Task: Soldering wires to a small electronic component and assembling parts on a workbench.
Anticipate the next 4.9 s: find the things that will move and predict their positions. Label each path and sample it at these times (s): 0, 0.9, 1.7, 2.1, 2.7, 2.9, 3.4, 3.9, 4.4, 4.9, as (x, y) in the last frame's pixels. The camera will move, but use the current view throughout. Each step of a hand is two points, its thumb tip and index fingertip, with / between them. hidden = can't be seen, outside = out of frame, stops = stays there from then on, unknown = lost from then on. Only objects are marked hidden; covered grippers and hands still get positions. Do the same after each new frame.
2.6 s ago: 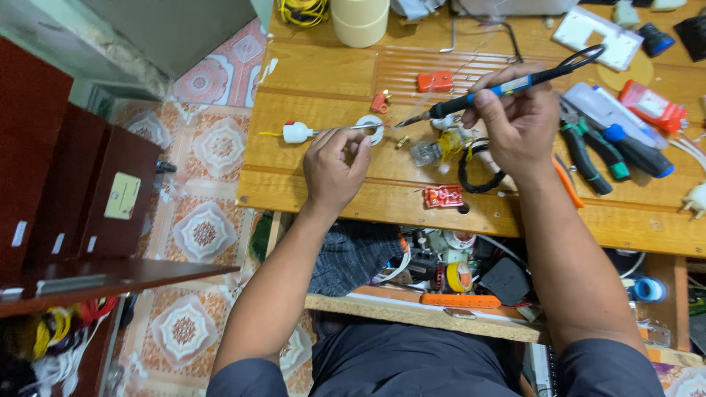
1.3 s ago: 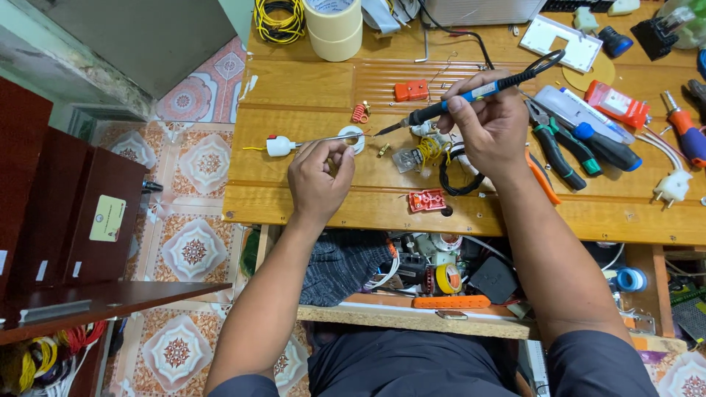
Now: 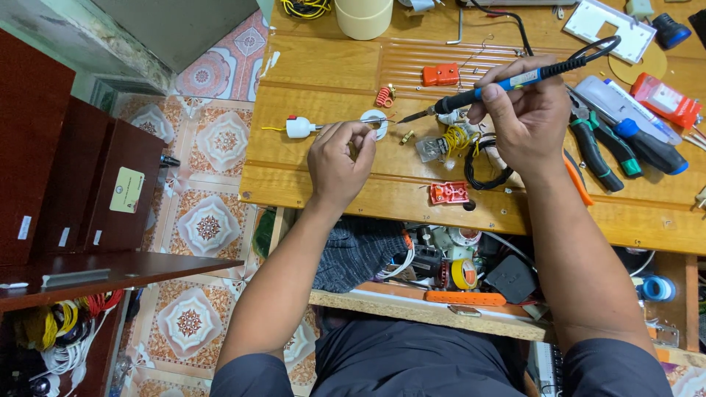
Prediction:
blue and black soldering iron: (480, 94) (479, 94) (478, 95) (480, 94) (478, 96) (478, 95) (478, 95) (478, 95) (491, 89) (511, 74)
left hand: (372, 132)/(370, 137) (373, 130)/(370, 137) (374, 129)/(371, 137) (375, 130)/(372, 136) (378, 127)/(373, 135) (376, 128)/(373, 134) (378, 127)/(373, 135) (379, 126)/(374, 132) (372, 131)/(369, 137) (388, 157)/(380, 158)
right hand: (487, 83)/(502, 80) (488, 83)/(504, 77) (488, 84)/(504, 78) (489, 82)/(502, 77) (488, 83)/(503, 79) (488, 83)/(505, 79) (488, 83)/(504, 77) (487, 83)/(503, 79) (506, 75)/(519, 70) (527, 66)/(535, 56)

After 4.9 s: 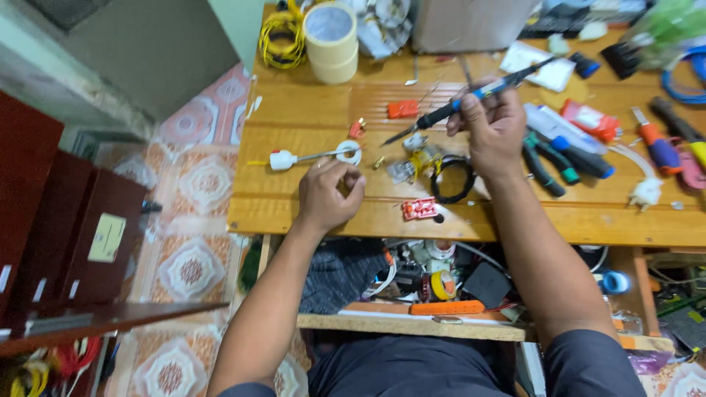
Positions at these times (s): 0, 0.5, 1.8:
blue and black soldering iron: (457, 105) (468, 51) (295, 74)
left hand: (363, 179)/(356, 181) (355, 184)/(353, 178) (364, 203)/(354, 202)
right hand: (467, 97)/(473, 90) (479, 26)/(523, 7) (289, 81)/(305, 67)

